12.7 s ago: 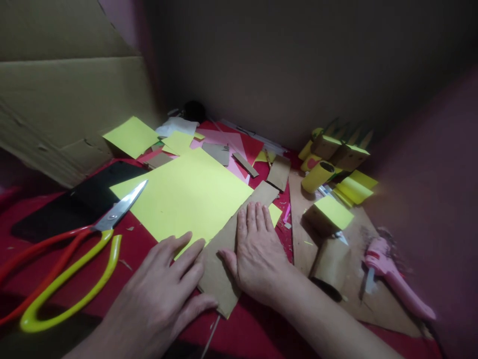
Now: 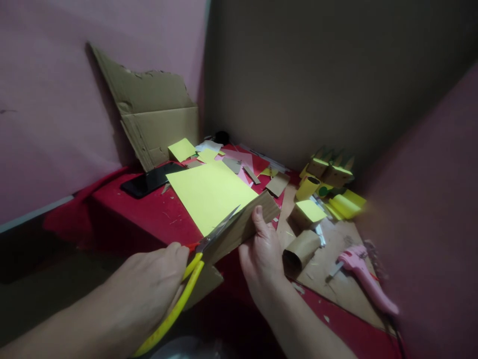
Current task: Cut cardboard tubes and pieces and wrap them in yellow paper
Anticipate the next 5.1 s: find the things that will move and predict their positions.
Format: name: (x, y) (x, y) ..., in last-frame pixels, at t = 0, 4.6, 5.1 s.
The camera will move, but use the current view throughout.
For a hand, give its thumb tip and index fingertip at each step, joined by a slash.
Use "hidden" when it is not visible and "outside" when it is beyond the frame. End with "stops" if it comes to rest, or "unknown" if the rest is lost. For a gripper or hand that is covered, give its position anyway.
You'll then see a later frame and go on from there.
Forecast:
long notched cardboard strip: (228, 239) (186, 276) (188, 279)
right hand: (257, 204)/(256, 200) (237, 209)/(235, 208) (232, 213)/(234, 211)

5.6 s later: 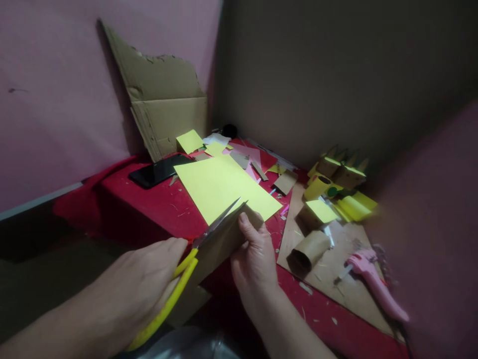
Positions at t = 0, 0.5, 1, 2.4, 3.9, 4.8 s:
scissors with red and yellow handles: hidden (203, 246) (199, 247) hidden hidden (159, 218)
long notched cardboard strip: (209, 258) (213, 259) (212, 260) (188, 281) (202, 274) (209, 236)
right hand: (241, 213)/(247, 209) (239, 213)/(246, 211) (241, 214)/(247, 212) (232, 214)/(238, 209) (199, 259)/(210, 233) (225, 226)/(235, 224)

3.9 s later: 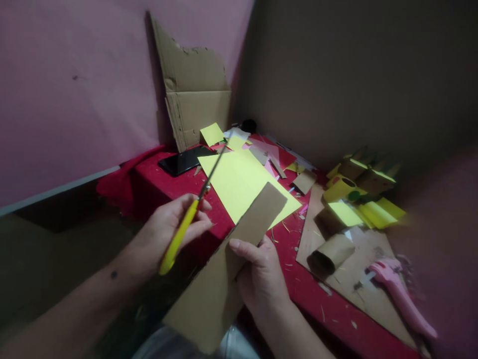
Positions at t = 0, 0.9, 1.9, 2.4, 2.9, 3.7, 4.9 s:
scissors with red and yellow handles: hidden (191, 205) (190, 173) hidden hidden (191, 179) (191, 179)
long notched cardboard strip: (232, 258) (236, 224) (255, 210) (259, 204) (262, 202) (270, 201) (274, 201)
right hand: (230, 244)/(237, 222) (252, 217)/(258, 217) (232, 244)/(252, 211) (240, 240)/(244, 216) (245, 237)/(254, 209) (275, 237)/(271, 204) (285, 226)/(280, 204)

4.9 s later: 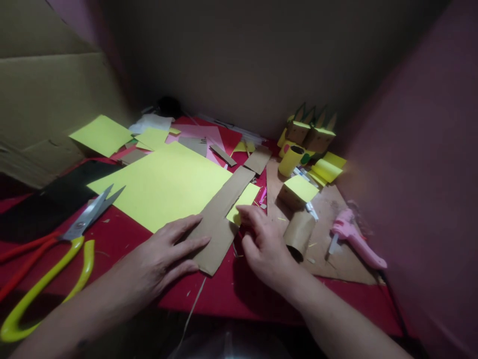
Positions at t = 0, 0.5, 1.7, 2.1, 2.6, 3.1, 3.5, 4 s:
right hand: (246, 235)/(232, 212) (249, 232)/(239, 202) (244, 231)/(228, 234) (241, 230)/(227, 232) (242, 231)/(227, 233) (239, 234)/(226, 236) (240, 238)/(225, 238) (254, 221)/(237, 203)

